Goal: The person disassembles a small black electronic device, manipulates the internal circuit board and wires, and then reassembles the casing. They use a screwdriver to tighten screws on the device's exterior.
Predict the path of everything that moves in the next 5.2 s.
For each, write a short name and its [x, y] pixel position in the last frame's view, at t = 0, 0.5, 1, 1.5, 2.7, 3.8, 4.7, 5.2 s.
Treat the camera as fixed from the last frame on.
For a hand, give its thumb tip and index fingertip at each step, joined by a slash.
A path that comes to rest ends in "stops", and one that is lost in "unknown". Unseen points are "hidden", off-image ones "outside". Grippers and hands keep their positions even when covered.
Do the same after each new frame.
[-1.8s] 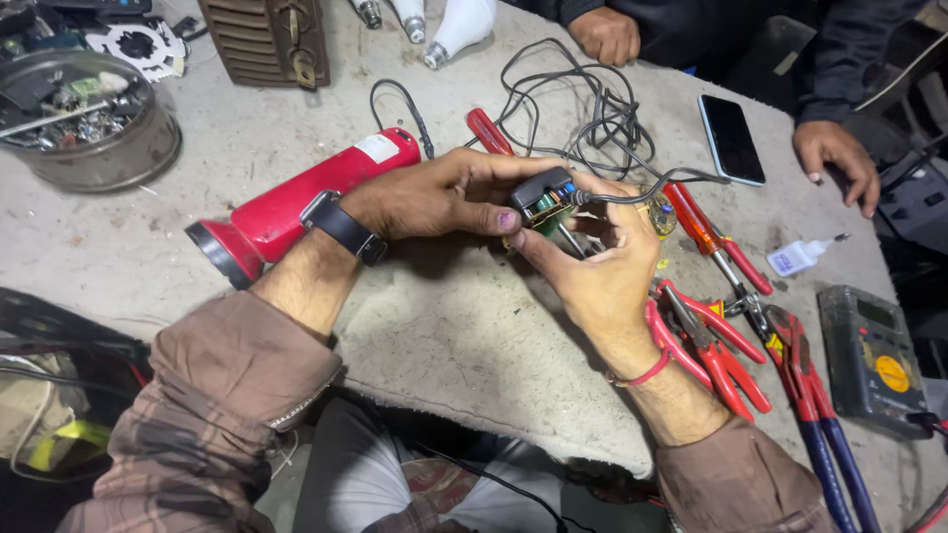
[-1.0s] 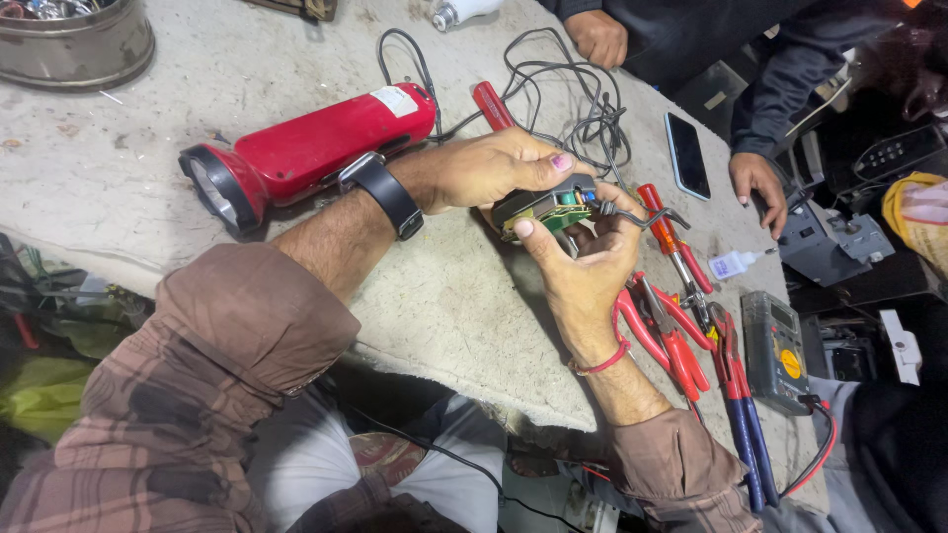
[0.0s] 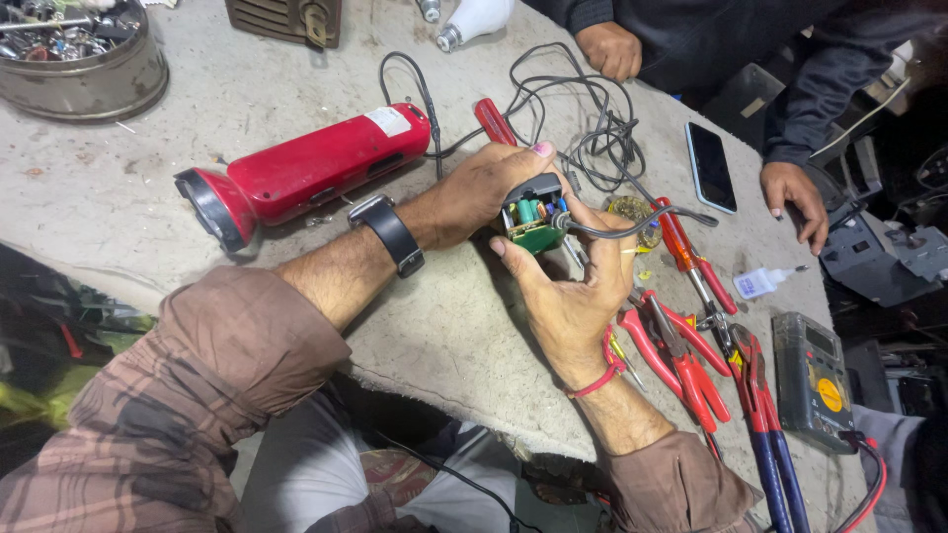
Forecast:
green circuit board with attached cable: [533, 227] [546, 233] [534, 227] [543, 227] [601, 238] [594, 234] [600, 239] [595, 248]
left hand: [545, 147]/[551, 207] [560, 153]/[581, 199] [548, 146]/[574, 198] [545, 136]/[574, 201] [568, 239]/[584, 219] [566, 236]/[574, 207] [564, 242]/[573, 217] [564, 260]/[566, 229]
right hand: [495, 246]/[565, 195] [511, 256]/[581, 217] [501, 253]/[575, 207] [506, 256]/[582, 208] [560, 264]/[626, 218] [562, 265]/[623, 217] [566, 267]/[627, 220] [558, 279]/[620, 231]

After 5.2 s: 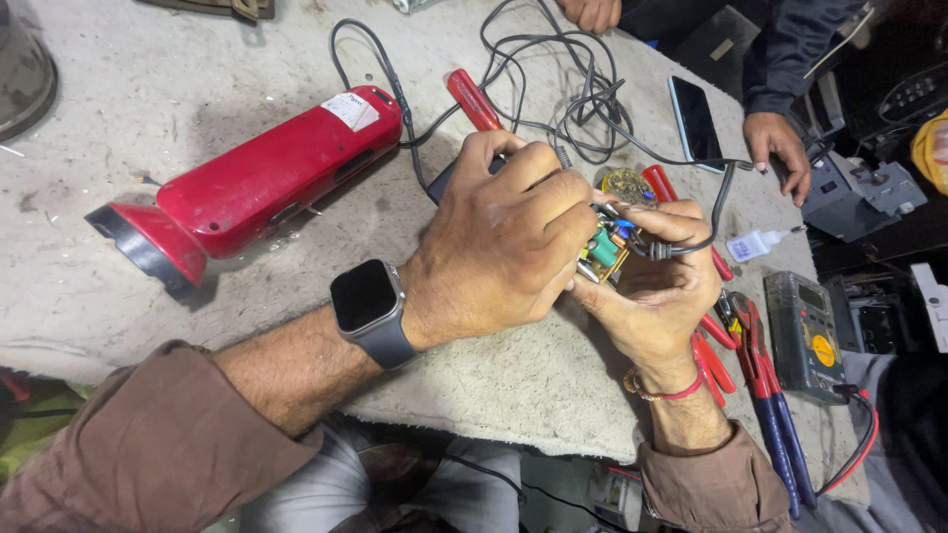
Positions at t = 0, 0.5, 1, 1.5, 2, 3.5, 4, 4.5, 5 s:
green circuit board with attached cable: [606, 246] [612, 231] [604, 235] [600, 242] [588, 251] [561, 240] [535, 233] [517, 227] [519, 221]
left hand: [574, 264]/[575, 230] [581, 240]/[581, 220] [572, 241]/[582, 214] [562, 250]/[563, 230] [551, 257]/[543, 249] [499, 102]/[550, 120] [492, 113]/[534, 131] [499, 122]/[540, 146] [504, 118]/[539, 142]
right hand: [564, 279]/[630, 222] [570, 271]/[636, 205] [561, 270]/[629, 209] [558, 277]/[623, 217] [547, 284]/[611, 218] [543, 273]/[604, 198] [517, 264]/[562, 194] [500, 252]/[548, 190] [498, 242]/[551, 187]

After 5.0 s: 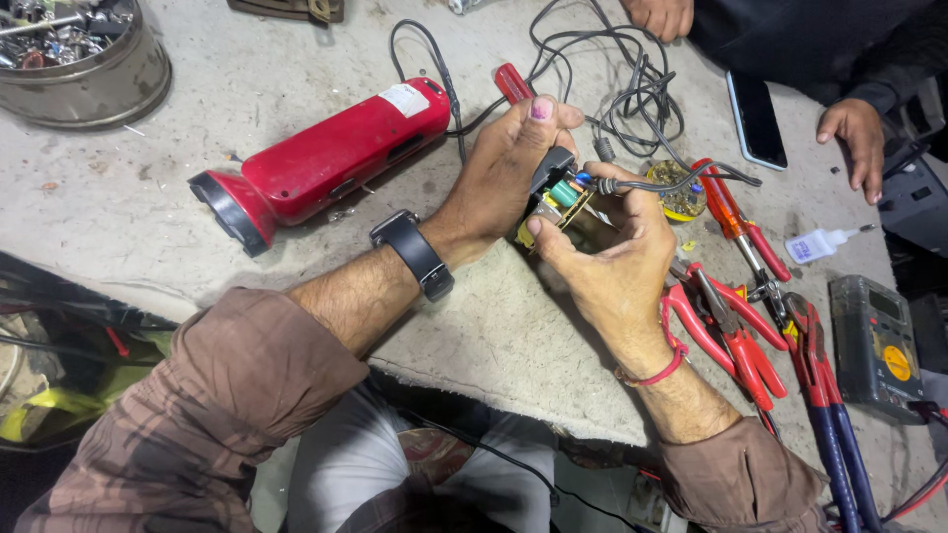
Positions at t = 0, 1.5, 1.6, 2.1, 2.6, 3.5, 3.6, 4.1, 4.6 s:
black plastic adapter casing half: [548, 172] [549, 163] [547, 162] [549, 159] [544, 162] [528, 175] [527, 174] [524, 168] [521, 163]
left hand: [544, 101]/[580, 129] [543, 110]/[574, 116] [541, 105]/[575, 117] [540, 103]/[569, 113] [540, 109]/[567, 116] [553, 181]/[561, 158] [562, 193]/[569, 175] [557, 190]/[568, 163] [550, 182]/[546, 99]
right hand: [535, 224]/[590, 171] [528, 231]/[577, 172] [529, 228]/[577, 171] [527, 224]/[572, 162] [523, 229]/[571, 167] [538, 243]/[593, 167] [540, 244]/[595, 166] [539, 245]/[591, 168] [531, 232]/[576, 161]

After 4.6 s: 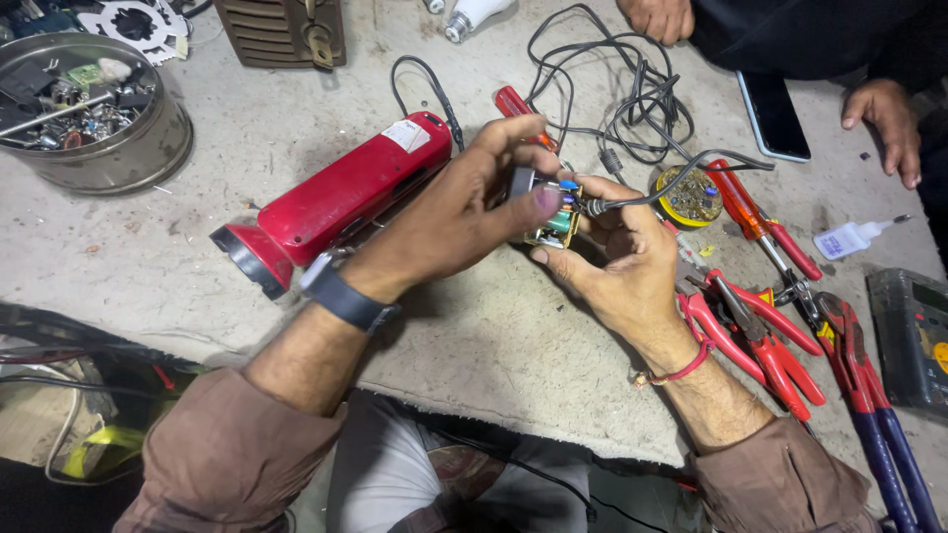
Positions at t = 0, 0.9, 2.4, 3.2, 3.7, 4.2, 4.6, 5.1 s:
black plastic adapter casing half: [521, 188] [531, 198] [611, 212] [585, 239] [590, 258] [577, 269] [549, 274] [548, 274]
green circuit board with attached cable: [555, 218] [555, 213] hidden [590, 222] [581, 209] [587, 240] [545, 253] [545, 248]
left hand: [551, 206]/[542, 123] [522, 246]/[553, 161] [601, 261]/[608, 162] [558, 233]/[577, 187] [572, 242]/[583, 215] [571, 326]/[604, 171] [548, 315]/[546, 235] [560, 330]/[541, 229]
right hand: [539, 253]/[578, 180] [526, 254]/[571, 177] [605, 249]/[601, 167] [575, 269]/[594, 202] [628, 210]/[622, 214] [586, 238]/[602, 219] [659, 236]/[684, 217] [595, 274]/[592, 250]

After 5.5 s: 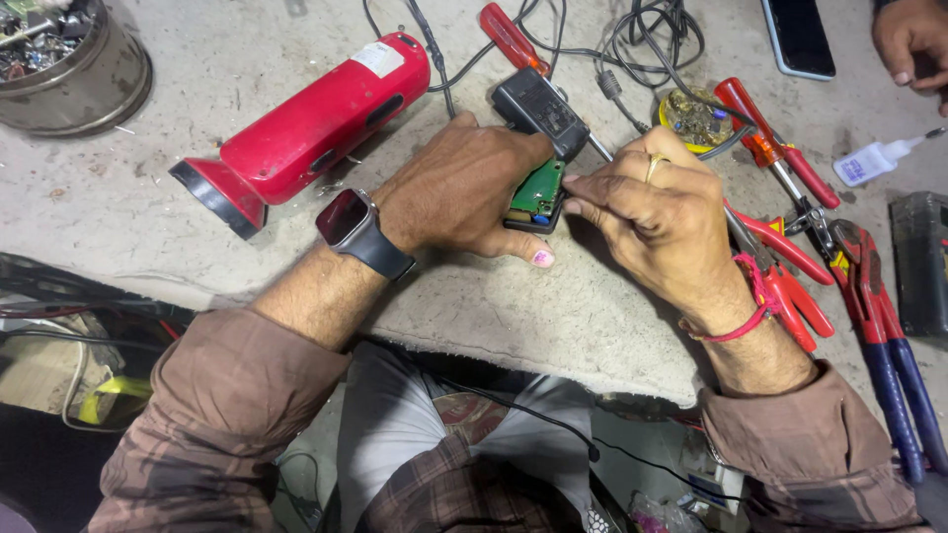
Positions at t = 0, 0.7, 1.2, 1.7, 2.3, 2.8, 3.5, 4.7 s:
black plastic adapter casing half: [536, 221] [542, 209] [543, 214] [539, 212] [539, 197] [541, 199] [541, 206] [535, 216]
green circuit board with attached cable: [538, 191] [539, 179] [544, 186] [537, 180] [534, 164] [535, 164] [536, 173] [536, 182]
left hand: [541, 282]/[526, 172] [549, 265]/[522, 165] [549, 267]/[521, 177] [544, 269]/[525, 163] [548, 253]/[516, 169] [548, 249]/[523, 161] [547, 260]/[513, 182] [532, 249]/[519, 178]
right hand: [567, 209]/[573, 185] [578, 195]/[578, 184] [580, 194]/[579, 179] [575, 201]/[574, 178] [574, 173]/[575, 158] [570, 171]/[583, 160] [582, 186]/[575, 172] [563, 205]/[566, 190]

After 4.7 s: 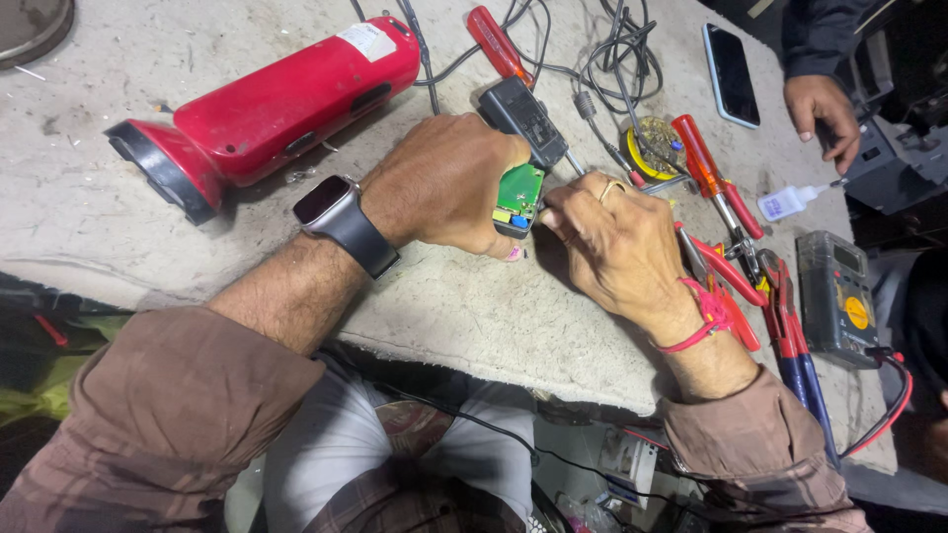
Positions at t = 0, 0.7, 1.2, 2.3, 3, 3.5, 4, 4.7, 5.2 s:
black plastic adapter casing half: [514, 225] [512, 185] [509, 160] [516, 159] [535, 178] [543, 185] [644, 204] [588, 186] [559, 193]
green circuit board with attached cable: [518, 191] [514, 154] [535, 115] hidden hidden hidden [658, 170] [626, 182] [585, 196]
left hand: [509, 258]/[501, 185] [511, 232]/[498, 178] [536, 199]/[539, 190] [539, 140]/[524, 173] [554, 149]/[535, 172] [561, 150]/[544, 167] [619, 224]/[673, 134] [638, 261]/[635, 142] [574, 256]/[577, 140]
right hand: [547, 217]/[553, 202] [570, 202]/[592, 131] [567, 163]/[548, 113] [557, 132]/[544, 155] [581, 136]/[556, 150] [584, 134]/[553, 137] [588, 168]/[587, 101] [581, 201]/[629, 113] [584, 221]/[590, 163]

